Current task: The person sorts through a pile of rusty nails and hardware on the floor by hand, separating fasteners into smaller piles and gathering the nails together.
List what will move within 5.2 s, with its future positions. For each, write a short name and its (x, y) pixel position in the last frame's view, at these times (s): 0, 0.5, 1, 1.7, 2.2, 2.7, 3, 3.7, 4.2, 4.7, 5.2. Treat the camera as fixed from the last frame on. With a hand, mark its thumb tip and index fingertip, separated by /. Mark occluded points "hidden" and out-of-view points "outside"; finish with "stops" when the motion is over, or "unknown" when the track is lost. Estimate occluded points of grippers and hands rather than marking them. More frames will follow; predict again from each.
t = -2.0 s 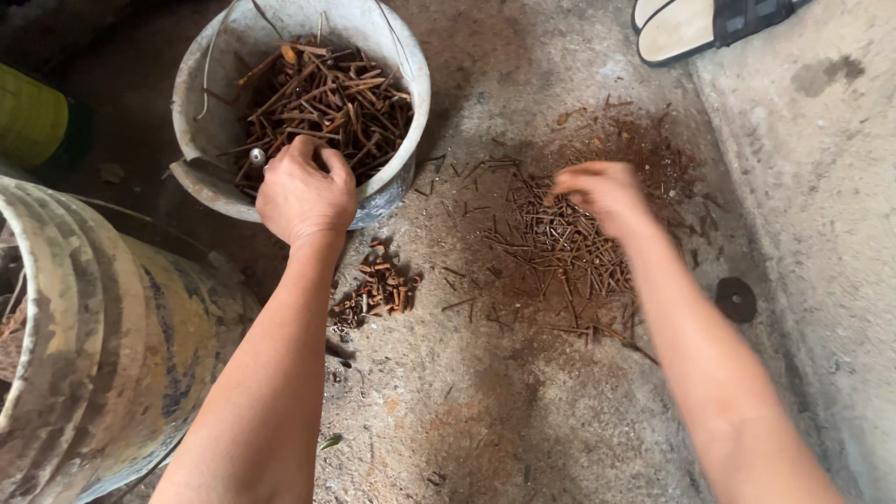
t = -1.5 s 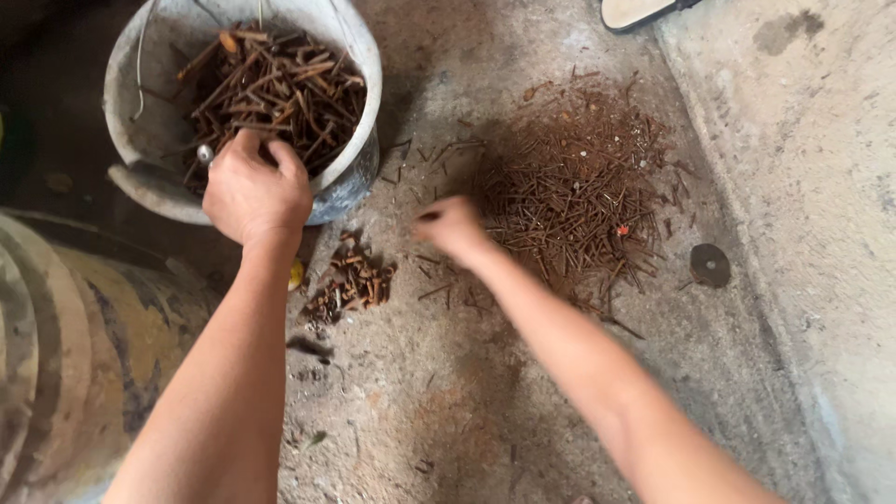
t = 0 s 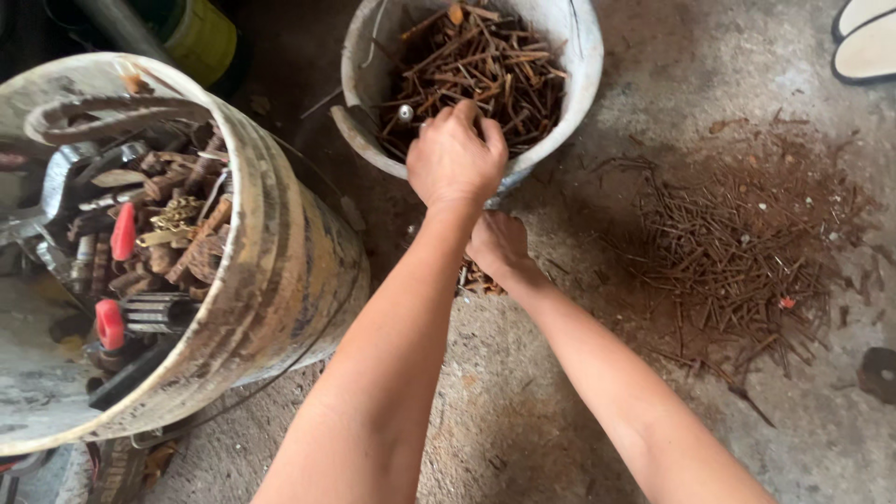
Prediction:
long rusty nail: hidden hidden hidden (702, 396) (702, 396) (708, 387) (688, 182) hidden hidden hidden hidden
left hand: (486, 120)/(473, 122) (491, 117)/(481, 118) (475, 129)/(465, 106) (474, 126)/(472, 124) (481, 132)/(478, 132) (480, 127)/(469, 122) (485, 128)/(475, 126) (490, 134)/(478, 131) stops
right hand: (459, 233)/(464, 230) (442, 221)/(459, 206) (553, 142)/(556, 140) (717, 323)/(721, 318) (714, 204)/(709, 214) (693, 389)/(702, 378) (744, 254)/(757, 244) (732, 270)/(726, 279) (637, 253)/(636, 245) (659, 210)/(664, 212) (694, 71)/(702, 60)

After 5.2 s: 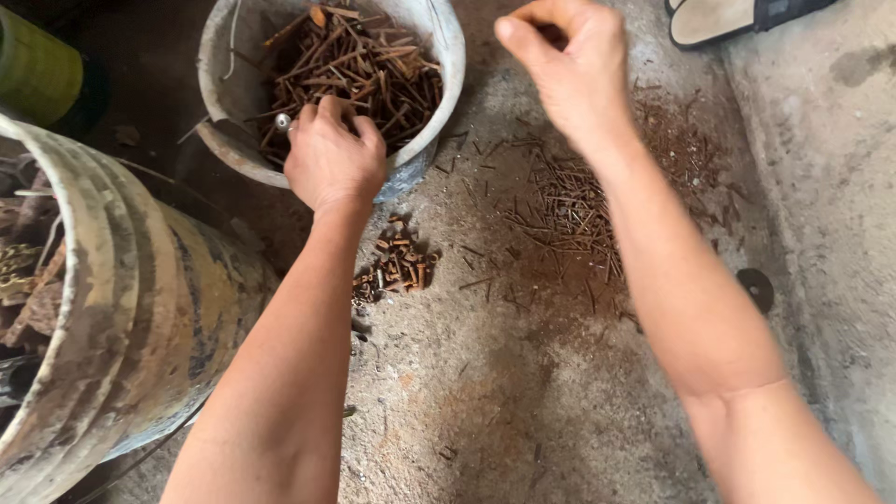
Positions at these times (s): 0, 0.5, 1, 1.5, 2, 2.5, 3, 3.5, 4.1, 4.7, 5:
left hand: (359, 121)/(347, 117) (349, 113)/(340, 113) (351, 114)/(344, 116) (354, 116)/(343, 118) (352, 116)/(340, 115) (350, 112)/(342, 111) (348, 113)/(342, 115) (355, 111)/(345, 114) (345, 109)/(334, 106) (364, 127)/(351, 121) (338, 133)/(308, 96)
right hand: (511, 32)/(517, 22) (655, 312)/(661, 307) (640, 310)/(654, 306) (665, 265)/(662, 255) (645, 129)/(646, 144) (660, 246)/(669, 242) (656, 184)/(654, 186) (653, 250)/(657, 249) (580, 97)/(576, 86) (650, 264)/(651, 257) (530, 140)/(531, 131)

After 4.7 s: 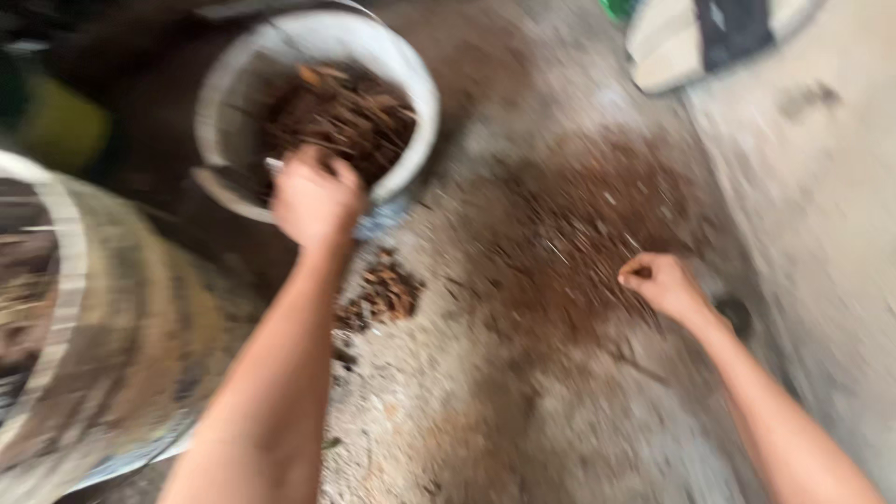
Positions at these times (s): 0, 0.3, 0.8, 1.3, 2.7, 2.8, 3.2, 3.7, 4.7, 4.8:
long rusty hooked rod: (641, 368) hidden hidden hidden (614, 345) (612, 342) (616, 339) (573, 311) (393, 285) hidden
left hand: (337, 163)/(325, 158) (311, 169)/(282, 138) (294, 164)/(243, 121) (281, 165)/(219, 129) (428, 162)/(407, 113) stops
right hand: (622, 282)/(623, 274) (493, 169)/(494, 160) (372, 119)/(360, 86) (366, 122)/(356, 105) (624, 348)/(629, 337) (623, 341)/(628, 333) (630, 339)/(634, 334) (594, 311)/(617, 288) (415, 281)/(421, 268) (423, 284)/(429, 269)

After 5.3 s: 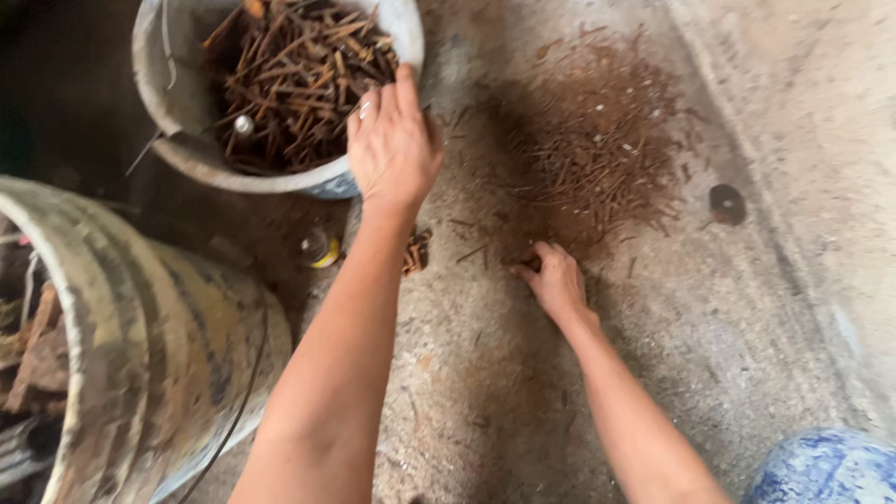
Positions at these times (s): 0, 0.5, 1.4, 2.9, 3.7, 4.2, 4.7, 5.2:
pile of small rusty nails: (591, 165) (591, 165) (607, 152) (605, 138) stops
right hand: (525, 267)/(534, 250) (440, 304)/(423, 266) (554, 182)/(594, 152) (559, 147)/(566, 130) (607, 219)/(604, 197) (629, 193)/(624, 185) (609, 172)/(614, 168) (552, 158)/(550, 147)

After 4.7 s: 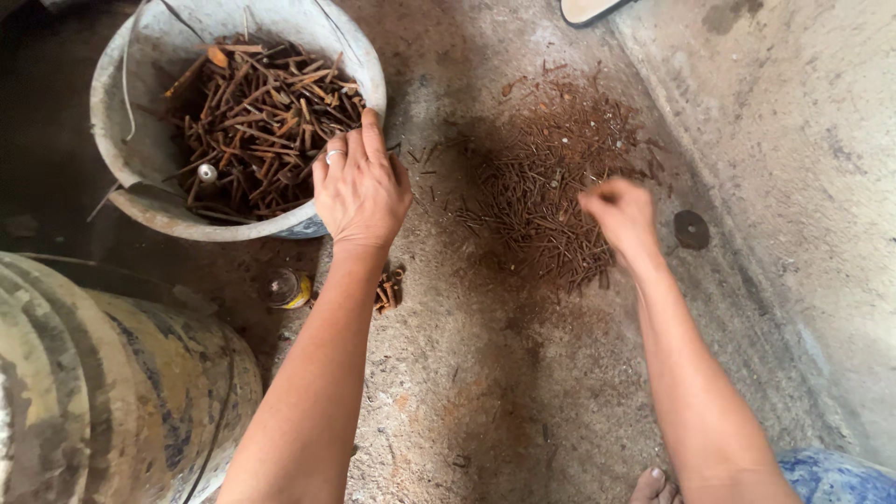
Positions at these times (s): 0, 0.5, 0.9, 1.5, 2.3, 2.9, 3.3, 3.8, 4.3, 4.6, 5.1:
right hand: (579, 198)/(583, 194) (523, 186)/(520, 175) (513, 261)/(485, 249) (589, 189)/(585, 181) (503, 210)/(505, 199) (432, 237)/(432, 230) (488, 232)/(479, 216) (566, 173)/(566, 167) (429, 81)/(442, 44) (519, 169)/(531, 143) (557, 206)/(544, 183)

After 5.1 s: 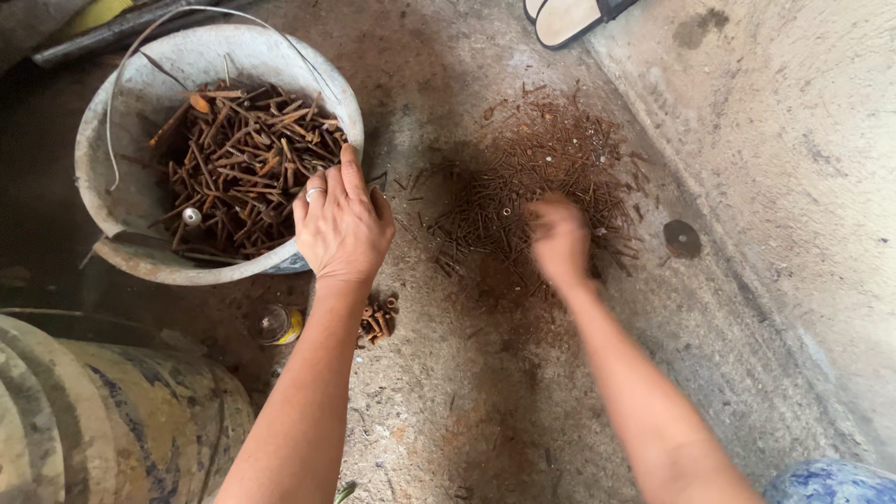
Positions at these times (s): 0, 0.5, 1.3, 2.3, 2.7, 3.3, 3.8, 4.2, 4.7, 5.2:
pile of small rusty nails: (529, 217) (535, 232) (505, 220) (496, 227) (501, 230) (501, 230) (501, 230) (501, 230) (501, 230) (487, 230)
left hand: (376, 194)/(342, 144) (380, 190)/(349, 146) (379, 194)/(348, 147) (376, 195)/(341, 146) (375, 195)/(343, 146) (372, 202)/(339, 144) (424, 271)/(427, 214) (483, 318)/(439, 273) (506, 333)/(436, 270) (503, 338)/(431, 272)
right hand: (545, 230)/(531, 208) (476, 246)/(482, 230) (499, 266)/(496, 235) (514, 266)/(525, 250) (550, 221)/(548, 212) (713, 147)/(682, 142) (641, 176)/(637, 161) (596, 151)/(609, 130) (548, 123)/(539, 117) (512, 176)/(504, 162)

